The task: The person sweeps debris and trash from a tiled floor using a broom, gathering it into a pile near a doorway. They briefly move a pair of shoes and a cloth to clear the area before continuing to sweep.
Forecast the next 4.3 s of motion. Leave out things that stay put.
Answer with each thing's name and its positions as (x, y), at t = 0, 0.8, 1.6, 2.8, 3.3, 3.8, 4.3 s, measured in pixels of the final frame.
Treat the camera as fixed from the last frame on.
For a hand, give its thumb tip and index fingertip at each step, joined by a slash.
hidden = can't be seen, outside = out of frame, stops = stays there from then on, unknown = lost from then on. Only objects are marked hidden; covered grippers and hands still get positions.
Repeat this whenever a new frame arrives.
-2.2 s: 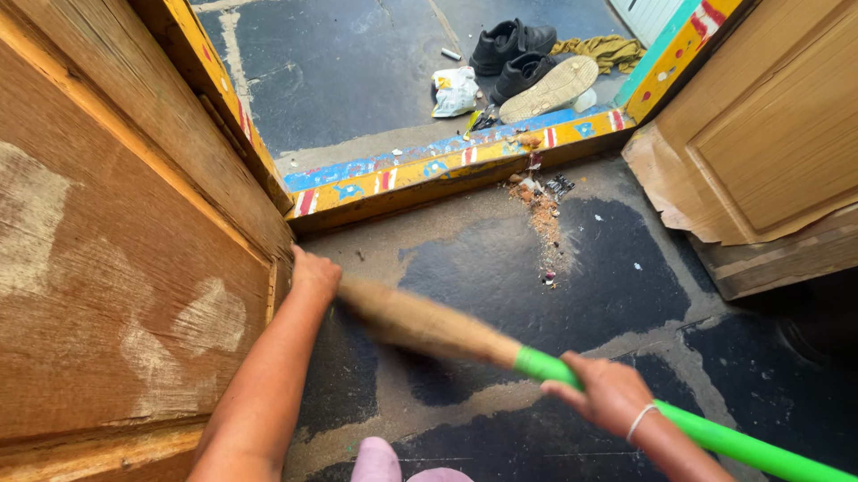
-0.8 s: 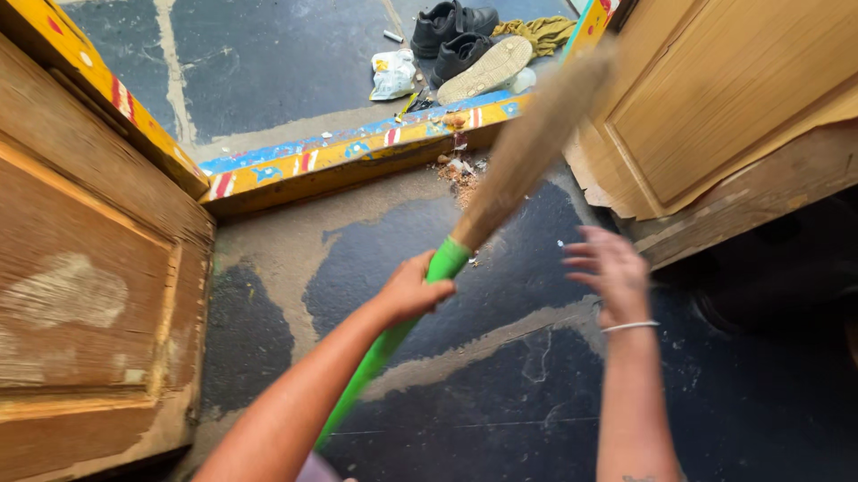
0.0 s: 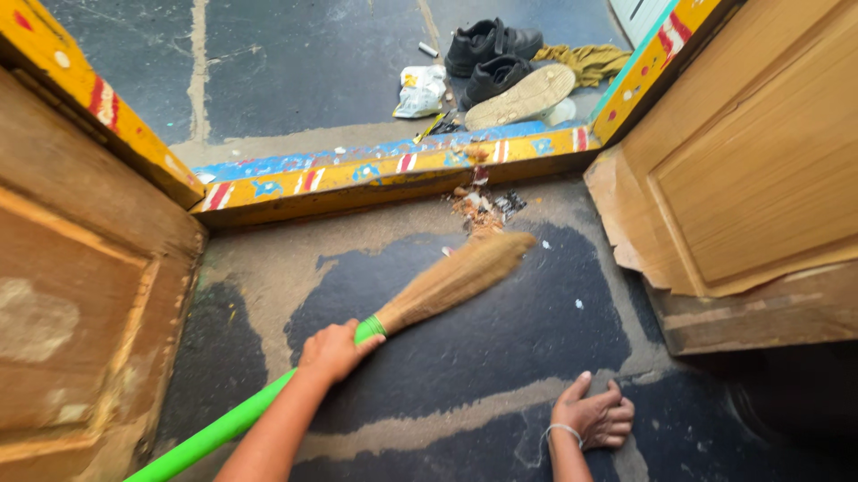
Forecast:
grass broom with green handle: (369, 329) (347, 261) (414, 289) (406, 288) (324, 263) (313, 232) (313, 213)
left hand: (383, 339)/(355, 334) (361, 266)/(334, 268) (430, 297)/(403, 301) (419, 290)/(392, 299) (340, 271)/(302, 270) (333, 242)/(289, 245) (329, 213)/(295, 229)

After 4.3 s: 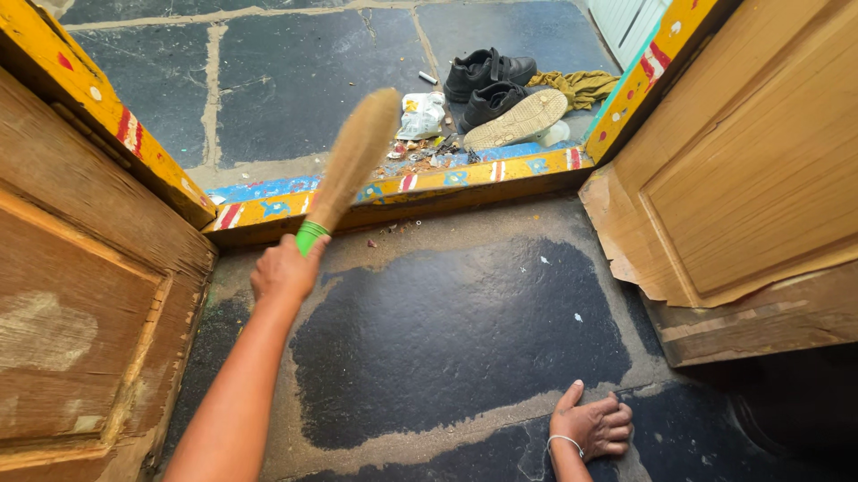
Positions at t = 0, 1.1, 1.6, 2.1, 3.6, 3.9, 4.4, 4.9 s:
grass broom with green handle: (311, 237) (428, 266) (484, 359) (491, 270) (396, 347) (376, 300) (367, 257) (342, 186)
left hand: (326, 237)/(294, 253) (441, 267)/(413, 272) (498, 370)/(468, 361) (504, 270)/(477, 279) (409, 354)/(379, 348) (390, 308)/(357, 308) (383, 266)/(345, 268) (366, 185)/(325, 209)
right hand: (577, 385)/(611, 399) (579, 387)/(614, 398) (578, 385)/(612, 399) (579, 388)/(614, 400) (585, 390)/(619, 404) (585, 387)/(622, 401) (588, 384)/(619, 397) (428, 296)/(433, 284)

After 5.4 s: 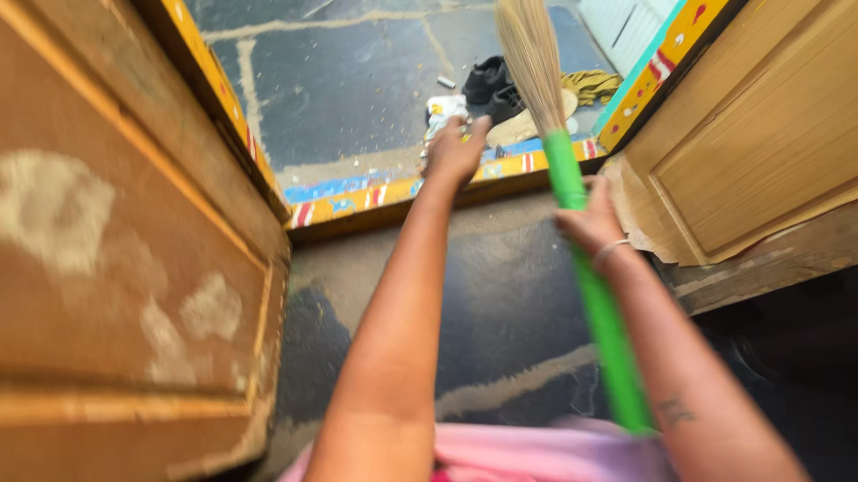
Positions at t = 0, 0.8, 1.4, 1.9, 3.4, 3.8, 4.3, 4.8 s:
grass broom with green handle: (562, 158) (612, 160) (465, 303) (570, 230) (565, 191) (536, 190) (427, 289) (551, 235)
left hand: (483, 123)/(462, 124) (372, 160)/(354, 163) (316, 173)/(297, 153) (300, 186)/(280, 165) (309, 184)/(291, 161) (304, 188)/(288, 166) (297, 191)/(281, 175) (308, 198)/(294, 181)
right hand: (555, 218)/(581, 182) (631, 208)/(656, 176) (480, 314)/(495, 299) (579, 245)/(596, 225) (566, 209)/(593, 201) (544, 207)/(566, 196) (444, 297)/(458, 280) (563, 250)/(585, 231)

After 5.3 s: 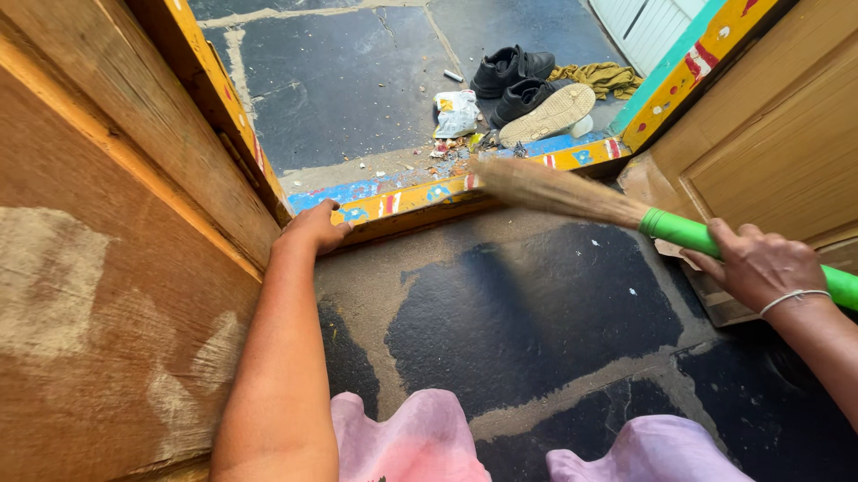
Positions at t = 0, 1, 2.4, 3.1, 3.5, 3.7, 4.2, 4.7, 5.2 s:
grass broom with green handle: (664, 226) (448, 343) (646, 217) (480, 320) (629, 250) (699, 246) (727, 261) (617, 291) (637, 298)
left hand: (351, 227)/(334, 203) (323, 224)/(306, 202) (351, 233)/(335, 208) (328, 240)/(313, 217) (341, 230)/(327, 208) (357, 229)/(342, 205) (371, 235)/(356, 212) (409, 231)/(396, 211) (409, 223)/(395, 201)
right hand: (687, 255)/(720, 231) (469, 353)/(484, 326) (656, 246)/(692, 247) (499, 330)/(512, 305) (649, 274)/(676, 261) (718, 278)/(753, 277) (730, 274)/(759, 279) (633, 319)/(658, 309) (659, 333)/(672, 311)

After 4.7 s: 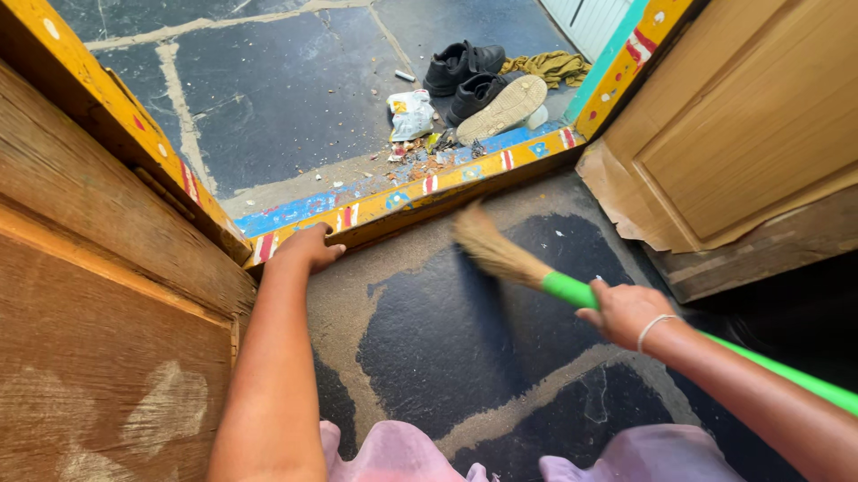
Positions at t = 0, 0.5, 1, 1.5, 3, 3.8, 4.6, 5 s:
grass broom with green handle: (563, 287) (580, 299) (530, 298) (618, 205) (675, 187) (447, 281) (467, 447) (507, 288)
left hand: (341, 251)/(326, 229) (340, 242)/(322, 219) (279, 269)/(258, 242) (282, 258)/(262, 232) (291, 255)/(271, 228) (258, 259)/(236, 233) (276, 261)/(256, 237) (274, 273)/(254, 250)
right hand: (581, 314)/(603, 299) (603, 336)/(615, 307) (546, 316)/(557, 290) (643, 227)/(663, 200) (689, 223)/(717, 217) (462, 305)/(477, 290) (497, 456)/(497, 418) (528, 305)/(541, 279)

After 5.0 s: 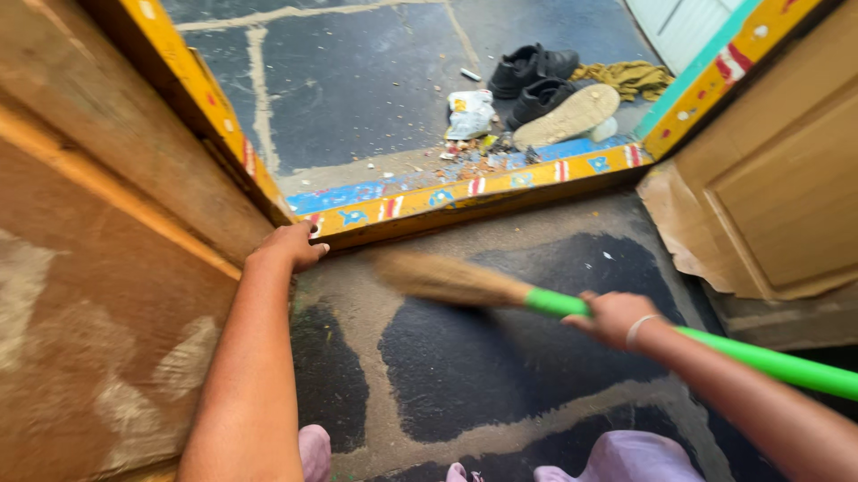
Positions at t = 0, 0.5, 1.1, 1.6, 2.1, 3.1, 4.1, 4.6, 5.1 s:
grass broom with green handle: (547, 301) (761, 275) (638, 311) (581, 367) (723, 284) (621, 291) (578, 285) (625, 359) (708, 237)
left hand: (327, 249)/(312, 225) (372, 241)/(359, 217) (377, 242)/(366, 219) (375, 241)/(363, 216) (355, 240)/(343, 216) (368, 235)/(356, 211) (333, 272)/(311, 251) (402, 205)/(384, 176) (495, 167)/(486, 145)
right hand: (566, 322)/(585, 298) (782, 317)/(826, 317) (651, 339)/(683, 335) (614, 399)/(630, 383) (744, 321)/(778, 316) (638, 324)/(662, 312) (600, 302)/(613, 279) (669, 381)/(671, 351) (732, 261)/(763, 250)

